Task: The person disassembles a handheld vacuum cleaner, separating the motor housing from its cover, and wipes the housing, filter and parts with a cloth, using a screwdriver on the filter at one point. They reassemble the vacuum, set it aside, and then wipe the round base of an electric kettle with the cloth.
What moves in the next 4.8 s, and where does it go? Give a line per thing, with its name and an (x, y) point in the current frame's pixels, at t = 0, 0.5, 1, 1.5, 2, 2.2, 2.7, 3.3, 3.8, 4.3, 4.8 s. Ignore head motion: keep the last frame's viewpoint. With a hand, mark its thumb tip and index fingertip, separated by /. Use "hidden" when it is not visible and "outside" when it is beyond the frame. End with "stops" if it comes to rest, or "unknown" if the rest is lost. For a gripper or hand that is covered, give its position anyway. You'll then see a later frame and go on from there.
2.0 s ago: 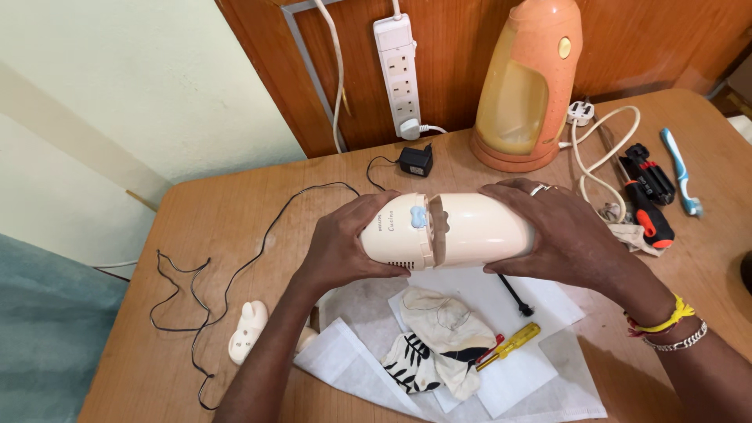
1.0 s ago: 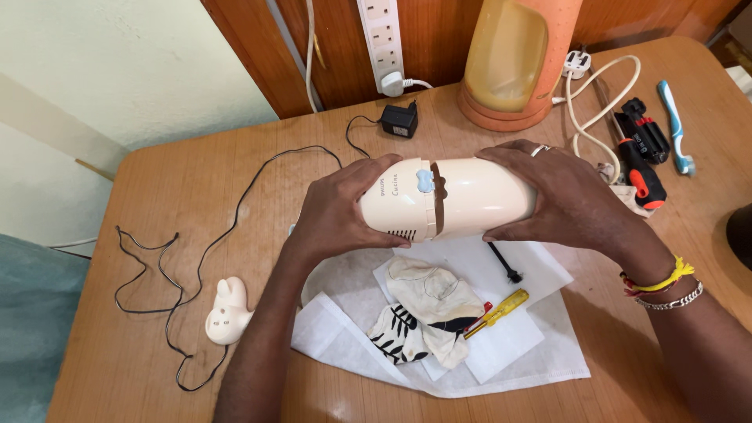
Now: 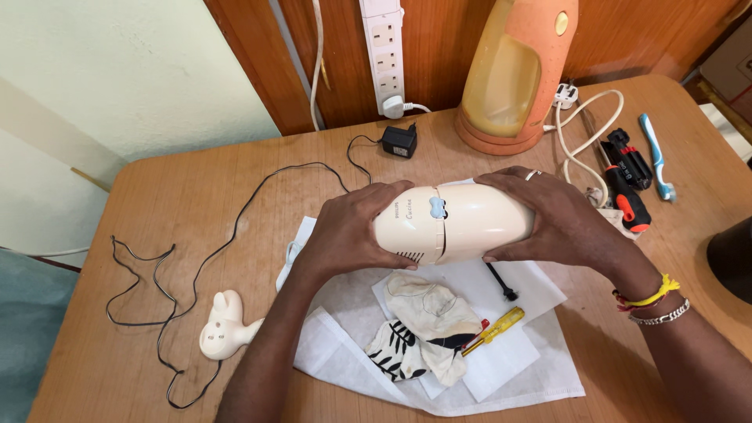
cream vacuum motor housing with handle: (405, 226) (408, 223) (409, 224) (414, 222) (418, 227) (417, 225) (407, 221) (393, 194) (418, 222) (417, 235) (439, 225)
cream vacuum nozzle cover: (488, 220) (488, 216) (490, 217) (493, 216) (493, 220) (491, 218) (491, 211) (489, 181) (487, 219) (489, 227) (511, 229)
white cloth with black leaf print: (423, 329) (423, 329) (423, 329) (423, 329) (423, 329) (423, 329) (423, 329) (414, 335) (520, 239) (494, 272) (374, 245)
left hand: (411, 272)/(410, 186) (416, 270)/(407, 183) (419, 272)/(408, 188) (423, 268)/(411, 182) (429, 272)/(421, 190) (426, 272)/(418, 187) (399, 262)/(400, 181) (393, 225)/(386, 180) (412, 242)/(405, 196) (388, 263)/(382, 240) (380, 261)/(372, 232)
right hand: (492, 261)/(479, 183) (493, 256)/(474, 178) (495, 259)/(476, 179) (493, 258)/(483, 176) (492, 259)/(483, 182) (491, 261)/(482, 180) (493, 248)/(485, 171) (431, 337)/(420, 302) (565, 189)/(558, 188) (501, 229)/(495, 196) (381, 250)/(372, 218)

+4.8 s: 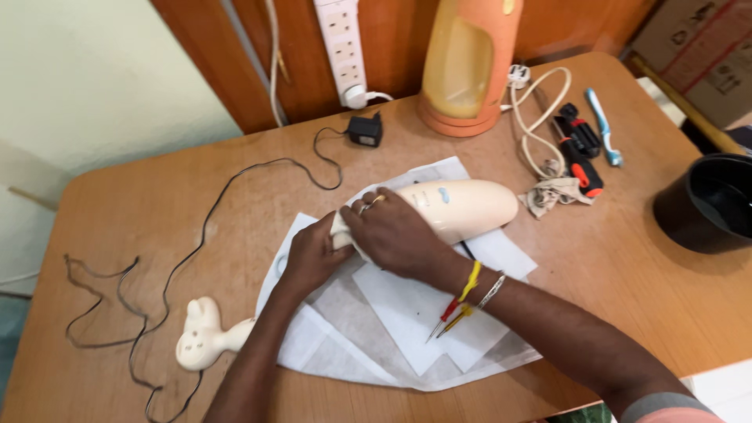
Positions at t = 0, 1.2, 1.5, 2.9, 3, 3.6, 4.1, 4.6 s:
cream vacuum motor housing with handle: (411, 209) (406, 219) (403, 221) (407, 225) (405, 226) (376, 239) (379, 233) (394, 223)
cream vacuum nozzle cover: (479, 206) (470, 205) (467, 207) (472, 206) (474, 208) (479, 205) (487, 207) (496, 219)
white cloth with black leaf print: (349, 231) (471, 247) (469, 247) (477, 246) (487, 234) (372, 250) (376, 214) (439, 205)
left hand: (357, 250)/(346, 223) (291, 214)/(336, 176) (287, 218)/(336, 180) (359, 256)/(335, 230) (361, 257)/(339, 231) (355, 256)/(346, 226) (364, 255)/(357, 226) (366, 259)/(353, 223)
right hand: (357, 238)/(344, 207) (489, 181)/(475, 174) (487, 184)/(477, 182) (502, 186)/(493, 184) (523, 173)/(514, 181) (377, 225)/(375, 207) (413, 250)/(387, 220) (475, 142)/(477, 156)

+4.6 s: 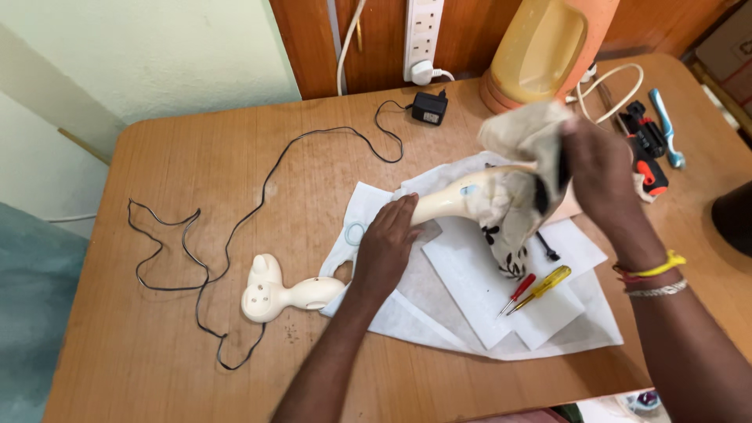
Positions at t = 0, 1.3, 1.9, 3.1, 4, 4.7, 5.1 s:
cream vacuum motor housing with handle: (456, 200) (453, 200) (456, 196) (460, 186) (448, 185) (452, 188) (435, 197)
cream vacuum nozzle cover: (564, 204) hidden (525, 191) (534, 202) (515, 189) (515, 188) (513, 196)
white cloth with black leaf print: (523, 182) (502, 210) (524, 206) (540, 163) (516, 200) (546, 204) (549, 223)
left hand: (423, 233)/(416, 196) (389, 231)/(378, 217) (408, 190)/(426, 180) (401, 140)/(408, 91) (397, 137)/(406, 115) (382, 169)/(397, 149) (359, 188)/(378, 168)
right hand: (559, 125)/(554, 140) (507, 195)/(495, 162) (556, 200)/(531, 159) (551, 146)/(530, 150) (529, 199)/(508, 171) (551, 204)/(554, 190) (547, 223)/(545, 206)

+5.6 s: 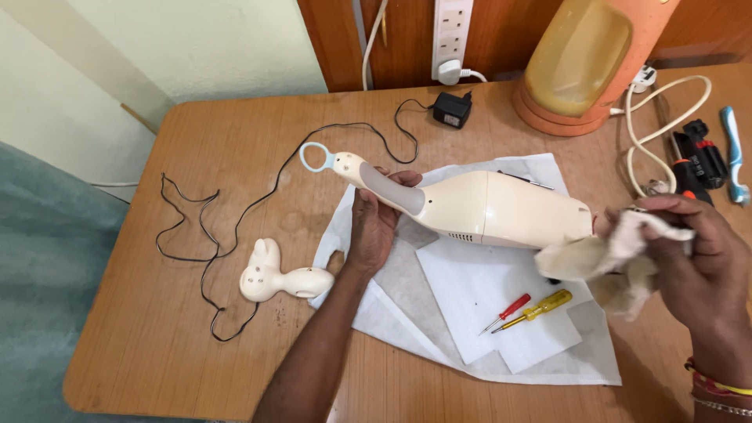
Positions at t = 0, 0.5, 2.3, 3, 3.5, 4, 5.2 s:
cream vacuum motor housing with handle: (443, 207) (432, 209) (433, 205) (440, 207) (417, 212) (410, 210) (435, 211)
cream vacuum nozzle cover: (535, 214) (532, 219) (534, 214) (510, 196) (546, 197) stops
white cloth with black leaf print: (611, 258) (693, 329) hidden (555, 160) (471, 145) (465, 154) (449, 176)
right hand: (651, 227)/(646, 204) (712, 305)/(692, 284) unknown

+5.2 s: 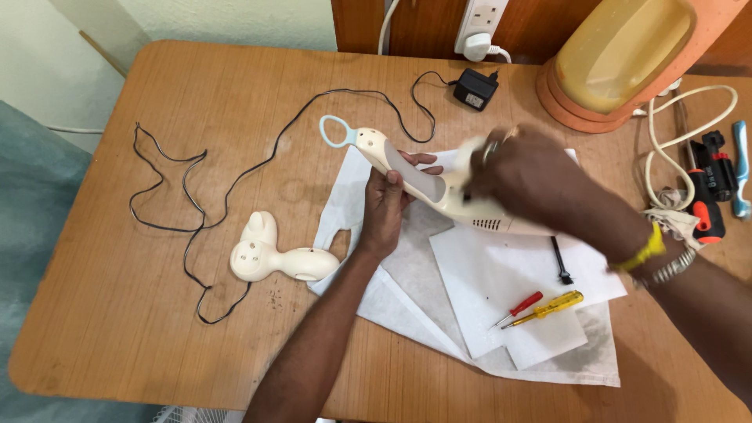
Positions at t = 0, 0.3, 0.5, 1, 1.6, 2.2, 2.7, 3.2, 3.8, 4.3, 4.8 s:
cream vacuum motor housing with handle: (452, 197) (433, 191) (459, 194) (454, 188) (456, 185) (437, 194) (478, 170) (422, 187) (462, 195) (460, 189) (426, 201)
cream vacuum nozzle cover: (572, 200) (574, 201) (535, 215) (531, 172) (540, 170) (575, 201) (558, 188) (563, 194) (544, 202) (542, 198) (520, 225)
white cloth with black leaf print: (472, 162) (503, 173) (513, 169) (600, 158) (601, 188) (546, 173) (336, 168) (531, 188) (680, 200) (685, 225) outside
left hand: (392, 172)/(412, 162) (392, 171)/(411, 160) (394, 167)/(407, 162) (405, 165)/(400, 166) (405, 164)/(401, 166) (397, 172)/(405, 161) (390, 174)/(392, 148) (406, 177)/(411, 168) (413, 180)/(406, 170) (411, 174)/(403, 165) (383, 183)/(381, 170)
right hand: (476, 196)/(467, 192) (468, 214)/(455, 217) (503, 190)/(490, 179) (512, 202)/(507, 189) (511, 212)/(508, 200) (463, 203)/(454, 198) (390, 159)/(374, 134) (469, 210)/(460, 191) (580, 204)/(572, 183) (607, 201)/(601, 194) (626, 241)/(613, 219)

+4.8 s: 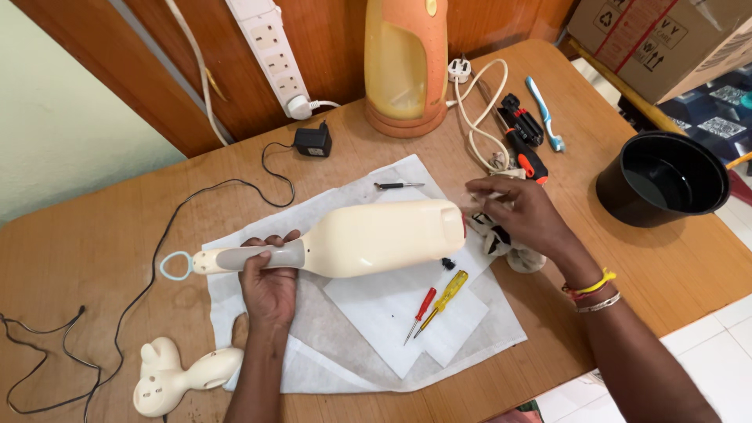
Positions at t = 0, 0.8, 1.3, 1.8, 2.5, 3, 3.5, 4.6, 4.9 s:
cream vacuum motor housing with handle: (317, 250) (316, 261) (318, 263) (317, 259) (317, 255) (317, 252) (315, 255) (329, 229) (309, 220)
cream vacuum nozzle cover: (405, 233) (406, 267) (408, 270) (407, 259) (409, 249) (406, 245) (405, 248) (395, 171) (373, 139)
white cloth with black leaf print: (508, 241) (508, 241) (508, 241) (508, 241) (508, 241) (508, 220) (477, 198) (367, 205) (339, 206)
left hand: (268, 254)/(262, 243) (264, 265)/(258, 252) (267, 263)/(258, 251) (266, 262)/(257, 251) (268, 257)/(260, 247) (268, 256)/(260, 247) (267, 257)/(258, 248) (274, 237)/(280, 236) (239, 241)/(257, 244)
right hand: (483, 209)/(469, 194) (463, 264)/(440, 234) (463, 254)/(444, 242) (481, 225)/(469, 213) (466, 230)/(461, 228) (489, 231)/(482, 221) (468, 207)/(458, 195) (385, 231)/(373, 220) (370, 245)/(350, 232)

